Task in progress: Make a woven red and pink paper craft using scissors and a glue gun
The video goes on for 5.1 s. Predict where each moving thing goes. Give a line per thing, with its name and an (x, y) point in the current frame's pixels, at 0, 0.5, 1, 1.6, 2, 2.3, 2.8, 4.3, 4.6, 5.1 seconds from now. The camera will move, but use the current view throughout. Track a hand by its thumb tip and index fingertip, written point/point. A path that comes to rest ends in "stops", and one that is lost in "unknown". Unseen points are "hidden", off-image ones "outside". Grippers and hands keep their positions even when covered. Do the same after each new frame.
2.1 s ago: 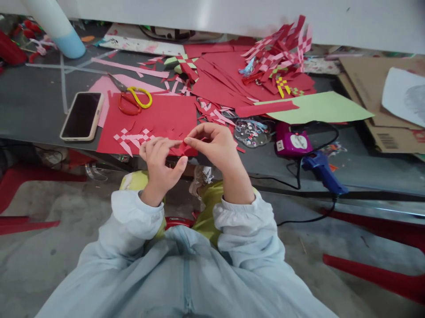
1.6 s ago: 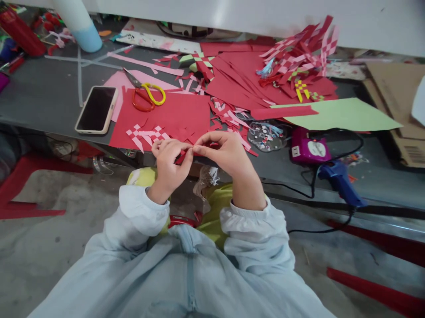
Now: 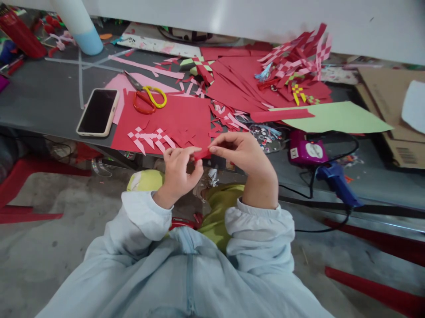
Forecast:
blue glue gun: (337, 181) (337, 181) (337, 181) (337, 181) (337, 181) (352, 171) (338, 165) outside (286, 143) (203, 140)
small red paper strip: (202, 154) (216, 147) (206, 141) (194, 147) (223, 159) (263, 177) (288, 190) (253, 185) (218, 172) (171, 166)
left hand: (199, 161)/(201, 152) (198, 162)/(198, 168) (200, 161)/(202, 154) (189, 152)/(184, 145) (213, 160)/(212, 164) (253, 175)/(248, 180) (280, 187)/(274, 190) (244, 185)/(242, 183) (203, 174)/(210, 170) (163, 168)/(165, 170)
right hand: (208, 151)/(210, 151) (221, 143)/(222, 143) (213, 139)/(215, 138) (198, 144)/(199, 143) (235, 154)/(233, 154) (340, 174)/(342, 169) (334, 175)/(346, 168) outside/(361, 183) (299, 155)/(256, 164) (208, 143)/(199, 163)

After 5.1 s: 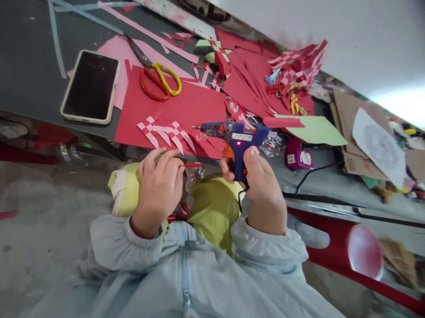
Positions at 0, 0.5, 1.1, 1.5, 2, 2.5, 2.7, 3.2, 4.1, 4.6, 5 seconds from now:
blue glue gun: (240, 141) (225, 141) (224, 140) (223, 140) (225, 139) (225, 138) (225, 139) (241, 118) (233, 106) (226, 107) (222, 108)
small red paper strip: (192, 165) (193, 167) (193, 167) (193, 168) (193, 167) (192, 166) (192, 167) (198, 157) (193, 133) stops
left hand: (182, 168)/(184, 169) (184, 170)/(187, 171) (183, 169)/(185, 170) (183, 169)/(185, 169) (183, 170)/(184, 170) (183, 170)/(185, 170) (182, 171)/(186, 170) (186, 163)/(186, 163) (183, 159)/(190, 144) (188, 157)/(191, 138) (192, 153)/(189, 137)
right hand: (248, 145)/(226, 164) (230, 146)/(220, 165) (226, 145)/(220, 163) (226, 146)/(219, 162) (228, 144)/(221, 165) (229, 142)/(219, 160) (230, 143)/(222, 162) (212, 151)/(223, 136) (201, 130)/(216, 127) (197, 130)/(210, 127) (196, 132)/(208, 130)

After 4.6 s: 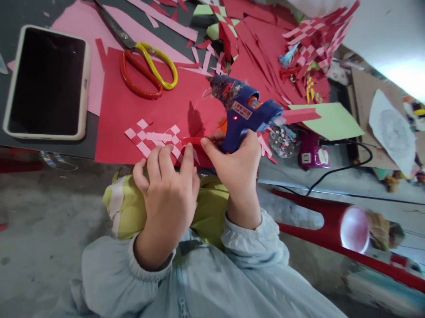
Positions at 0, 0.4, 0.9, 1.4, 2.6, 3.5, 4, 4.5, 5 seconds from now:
blue glue gun: (242, 109) (234, 110) (233, 110) (229, 111) (226, 111) (223, 112) (223, 111) (226, 112) (260, 112)
left hand: (191, 172)/(193, 148) (197, 167)/(191, 146) (197, 167)/(187, 144) (198, 167)/(185, 144) (199, 168)/(187, 142) (198, 167)/(193, 143) (201, 167)/(187, 141) (198, 165)/(185, 143) (196, 164)/(188, 143)
right hand: (201, 137)/(217, 133) (199, 140)/(214, 135) (200, 141)/(215, 137) (199, 141)/(212, 136) (201, 141)/(214, 137) (199, 141)/(212, 135) (199, 141)/(212, 133) (199, 137)/(213, 133) (228, 132)/(228, 132)

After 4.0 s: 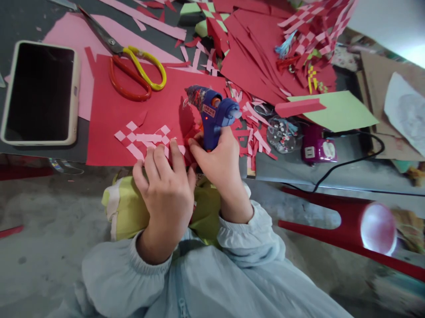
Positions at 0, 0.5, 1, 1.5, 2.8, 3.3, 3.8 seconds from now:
blue glue gun: (212, 110) (215, 110) (247, 108) (248, 112) (251, 111) stops
red and pink checkered woven piece: (146, 139) (146, 139) (146, 139) (146, 139) (146, 139) (146, 141) (152, 154)
left hand: (192, 167)/(178, 141) (189, 165)/(176, 143) (188, 164)/(179, 143) (189, 164)/(174, 142) (174, 168)/(158, 141) (128, 169)/(132, 126) (134, 171)/(137, 160)
right hand: (190, 141)/(203, 132) (189, 137)/(204, 132) (216, 130)/(219, 130) (215, 134)/(221, 136) (222, 133)/(222, 127) (221, 129)/(221, 128) (222, 130)/(226, 130)

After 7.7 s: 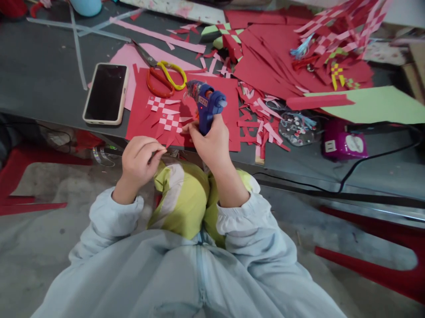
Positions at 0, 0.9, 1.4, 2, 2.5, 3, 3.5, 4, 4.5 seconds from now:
blue glue gun: (207, 103) (206, 103) (204, 102) (202, 103) (202, 103) (203, 104) (223, 98) (233, 98) (256, 96)
left hand: (163, 151)/(163, 152) (162, 159)/(161, 170) (156, 120)/(156, 122) (174, 132)/(168, 142) (169, 133)/(156, 143) (133, 154)/(120, 168) (133, 185)/(130, 188) (122, 184)/(120, 177) (135, 167)/(131, 147)
right hand: (190, 126)/(196, 118) (190, 128)/(196, 118) (189, 127)/(195, 117) (188, 126)/(195, 117) (186, 126)/(195, 118) (190, 127)/(195, 119) (200, 119)/(208, 112) (208, 118)/(214, 111) (223, 115)/(230, 108)

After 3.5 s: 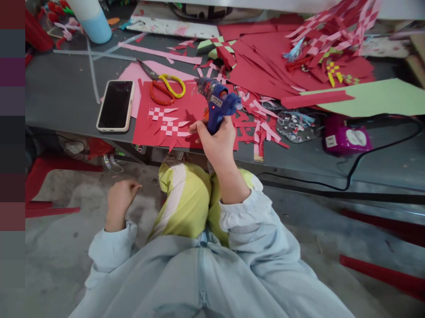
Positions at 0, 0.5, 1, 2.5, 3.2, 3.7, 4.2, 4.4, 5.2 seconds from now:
blue glue gun: (218, 102) (227, 102) (247, 98) (289, 98) (295, 99) (290, 99) (266, 103) (265, 102) (261, 103)
all-red woven paper piece: (198, 138) (198, 138) (198, 138) (216, 134) (212, 143) (215, 139) (213, 139) (214, 136) (214, 134)
left hand: (140, 186)/(137, 189) (130, 185)/(128, 179) (141, 168)/(137, 151) (217, 146)/(211, 121) (207, 152)/(208, 149) (205, 144)/(203, 142) (207, 144)/(201, 142) (202, 133)/(201, 140) (219, 152)/(206, 151)
right hand: (198, 122)/(205, 115) (205, 121)/(211, 114) (219, 117)/(225, 111) (254, 117)/(260, 113) (255, 115)/(265, 115) (272, 107)/(252, 113) (227, 134)/(240, 123) (228, 131)/(241, 121) (225, 131)/(239, 122)

